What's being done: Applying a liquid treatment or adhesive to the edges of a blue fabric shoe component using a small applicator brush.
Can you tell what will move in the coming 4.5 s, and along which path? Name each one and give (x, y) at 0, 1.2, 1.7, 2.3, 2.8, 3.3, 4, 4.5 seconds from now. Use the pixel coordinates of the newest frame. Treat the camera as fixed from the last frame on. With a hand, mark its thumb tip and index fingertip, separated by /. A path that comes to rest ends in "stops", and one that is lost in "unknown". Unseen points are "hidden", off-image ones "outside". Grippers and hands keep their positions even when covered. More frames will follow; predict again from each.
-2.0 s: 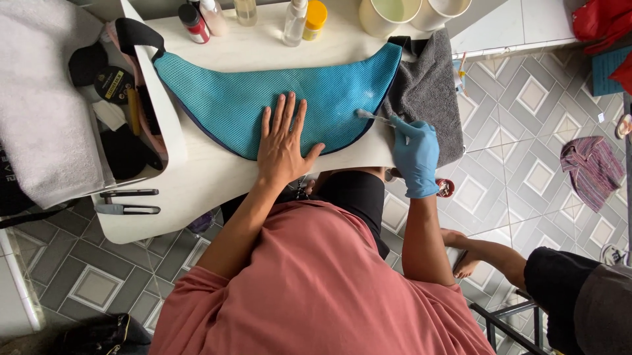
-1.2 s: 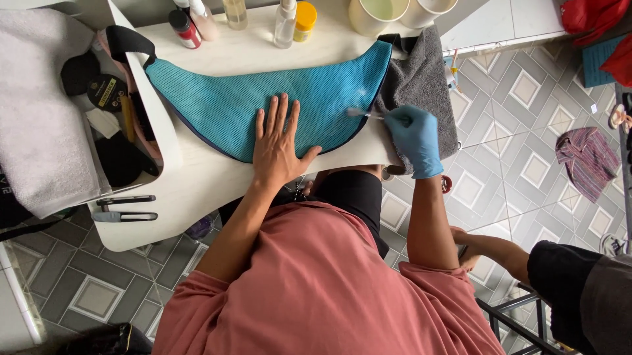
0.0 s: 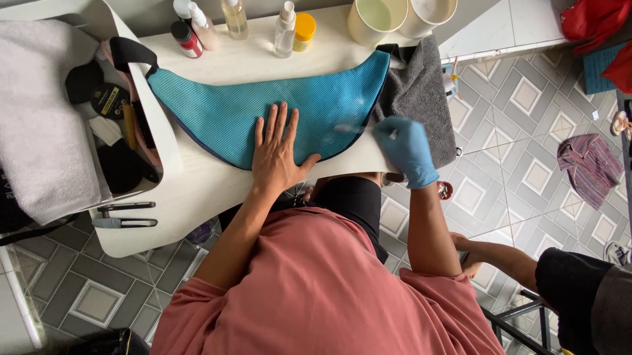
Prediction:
small toothbrush with white bristles: (357, 130) (350, 137) (453, 7) (363, 108) (344, 127) (354, 131) (365, 128) (353, 153)
right hand: (373, 137)/(371, 130) (369, 136)/(368, 129) (467, 21)/(457, 14) (387, 105)/(383, 99) (361, 130)/(360, 124) (367, 135)/(368, 131) (377, 138)/(378, 136) (369, 157)/(372, 155)

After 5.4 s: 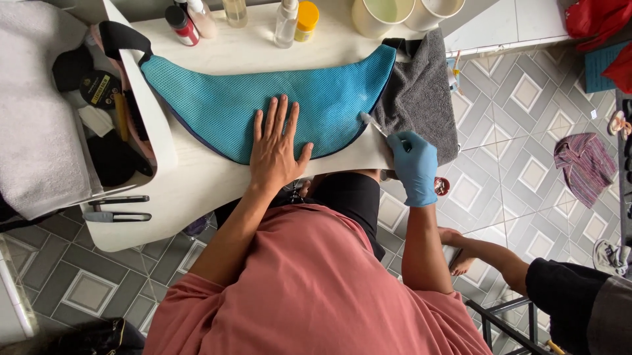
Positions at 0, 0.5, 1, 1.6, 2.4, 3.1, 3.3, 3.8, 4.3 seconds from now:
small toothbrush with white bristles: (378, 128) (366, 134) (370, 129) (458, 18) (356, 107) (354, 107) (367, 101) (361, 103) (360, 98)
right hand: (384, 144)/(384, 143) (381, 143)/(381, 139) (385, 134)/(384, 133) (466, 28)/(467, 18) (373, 122)/(369, 111) (359, 133)/(355, 118) (368, 127)/(364, 113) (381, 118)/(377, 104) (379, 113)/(375, 97)

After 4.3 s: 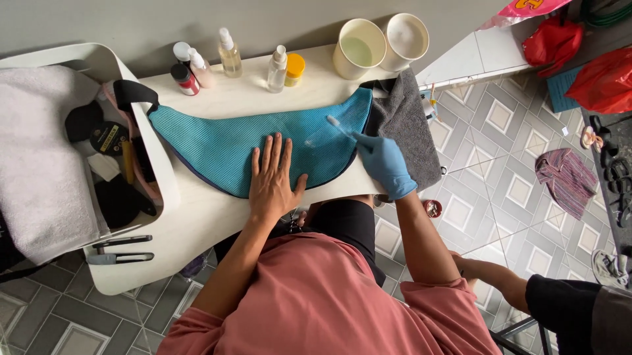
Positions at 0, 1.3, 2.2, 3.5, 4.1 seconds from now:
small toothbrush with white bristles: (346, 131) (344, 116) (367, 110) (363, 118) (332, 130)
right hand: (364, 143)/(359, 129) (348, 133)/(343, 124) (372, 128)/(367, 117) (359, 145)/(358, 130) (340, 150)/(333, 139)

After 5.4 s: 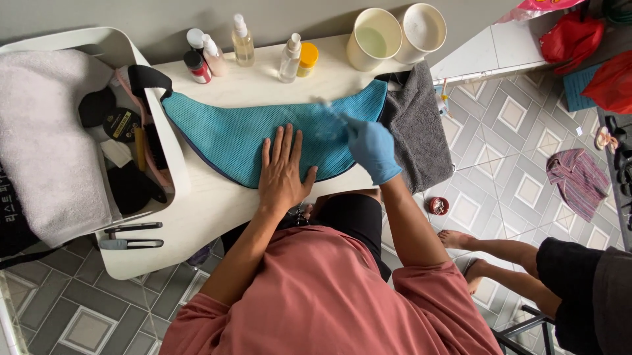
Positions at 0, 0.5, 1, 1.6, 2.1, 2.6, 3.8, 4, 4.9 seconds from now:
small toothbrush with white bristles: (336, 112) (438, 45) (413, 79) (367, 122) (358, 124) (330, 153) (356, 143) (333, 157) (345, 163)
left hand: (316, 169)/(301, 133) (317, 168)/(300, 132) (317, 168)/(301, 131) (318, 169)/(303, 131) (317, 168)/(302, 130) (317, 171)/(302, 131) (321, 171)/(303, 133) (324, 173)/(303, 132) (332, 185)/(301, 130)
right hand: (345, 130)/(339, 118) (448, 56)/(443, 58) (427, 87)/(419, 85) (370, 139)/(367, 131) (365, 142)/(362, 133) (350, 166)/(345, 153) (362, 166)/(358, 148) (349, 171)/(344, 155) (359, 178)/(350, 169)

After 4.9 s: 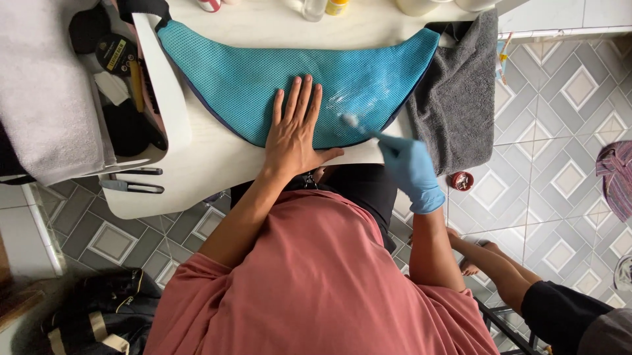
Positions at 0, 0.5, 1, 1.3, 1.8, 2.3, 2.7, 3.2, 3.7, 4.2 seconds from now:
small toothbrush with white bristles: (366, 129) (389, 127) (399, 135) (394, 135) (375, 144) (364, 148) (398, 126) (380, 132) (365, 140) (378, 128)
right hand: (379, 149)/(370, 137) (394, 150)/(389, 137) (404, 157)/(400, 143) (399, 153)/(396, 141) (389, 155)/(388, 147) (384, 157)/(383, 151) (402, 142)/(402, 134) (395, 144)/(389, 131) (387, 147)/(381, 137) (388, 141)/(382, 130)

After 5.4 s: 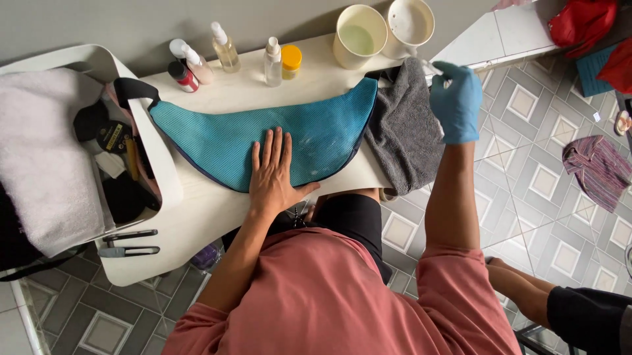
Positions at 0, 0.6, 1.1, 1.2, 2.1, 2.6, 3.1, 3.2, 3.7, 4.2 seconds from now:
small toothbrush with white bristles: (425, 63) (416, 54) (379, 111) (380, 101) (359, 110) (344, 111) (354, 102) (330, 115) stops
right hand: (438, 77)/(430, 65) (433, 66)/(422, 56) (397, 116)/(388, 107) (391, 115)/(381, 107) (372, 120)/(363, 107) (349, 128)/(341, 118) (357, 119)/(351, 107) (342, 129)/(335, 116) (344, 134)/(334, 122) (351, 120)/(339, 113)

